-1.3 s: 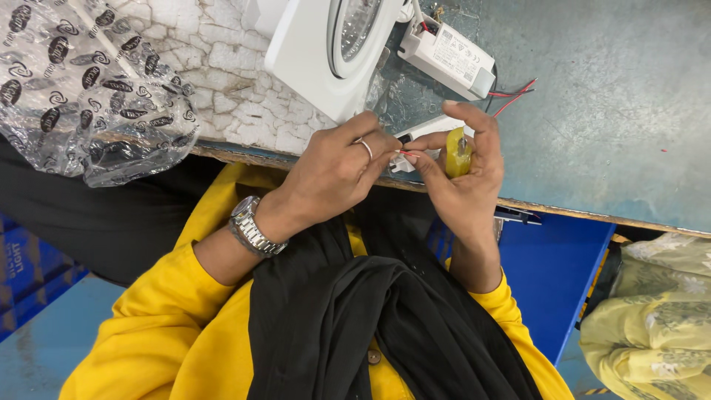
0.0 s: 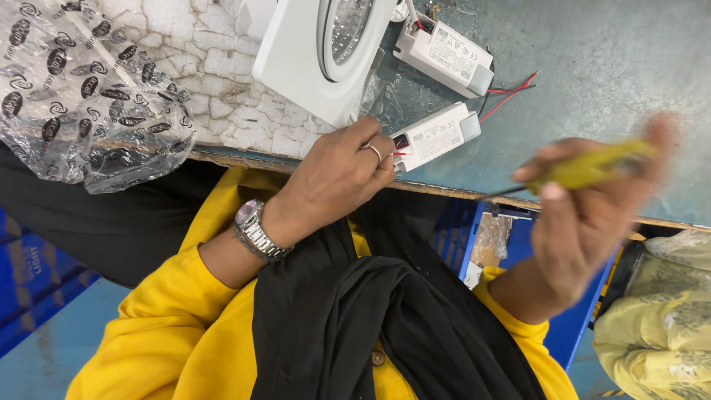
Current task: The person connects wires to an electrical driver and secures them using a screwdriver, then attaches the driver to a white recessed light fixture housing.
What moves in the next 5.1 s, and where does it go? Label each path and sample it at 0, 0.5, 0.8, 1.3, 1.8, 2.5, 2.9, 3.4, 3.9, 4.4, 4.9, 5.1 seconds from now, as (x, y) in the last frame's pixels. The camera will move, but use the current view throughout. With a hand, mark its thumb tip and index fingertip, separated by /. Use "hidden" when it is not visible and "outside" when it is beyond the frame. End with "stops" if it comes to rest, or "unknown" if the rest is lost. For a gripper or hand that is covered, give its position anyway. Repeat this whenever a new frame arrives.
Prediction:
yellow-handled screwdriver: (567, 176) (560, 170) (605, 185) (543, 150) (541, 151) (516, 164) (559, 127) (510, 104) (501, 103) (495, 101) stops
right hand: (556, 190)/(666, 137) (539, 170)/(690, 178) (561, 173)/outside (483, 156)/(557, 121) (481, 147)/(667, 171) (466, 158)/(517, 130) (519, 112)/(586, 95) (532, 65)/(587, 3) (528, 59)/(595, 12) (525, 59)/(587, 18) (522, 61)/(588, 19) (519, 60)/(589, 16)

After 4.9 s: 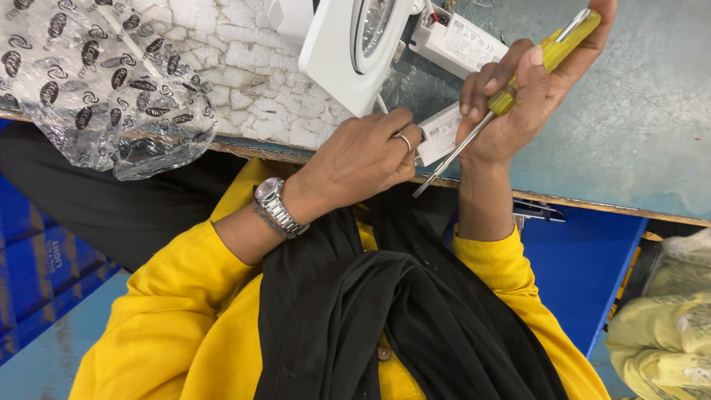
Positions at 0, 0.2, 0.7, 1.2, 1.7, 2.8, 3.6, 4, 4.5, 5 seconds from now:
yellow-handled screwdriver: (508, 97) (505, 97) (504, 100) (611, 176) (593, 195) (535, 177) (526, 167) (558, 153) (545, 145) (555, 155)
white square recessed light fixture: (352, 43) (350, 44) (345, 42) (349, 43) (349, 47) (350, 48) (353, 38) (354, 30) (356, 28) (364, 23)
right hand: (536, 56)/(602, 15) (533, 55)/(603, 12) (535, 60)/(598, 13) (636, 184)/outside (558, 189)/outside (515, 181)/(540, 159) (500, 158)/(593, 159) (528, 148)/(673, 149) (509, 141)/(633, 134) (517, 144)/(646, 151)

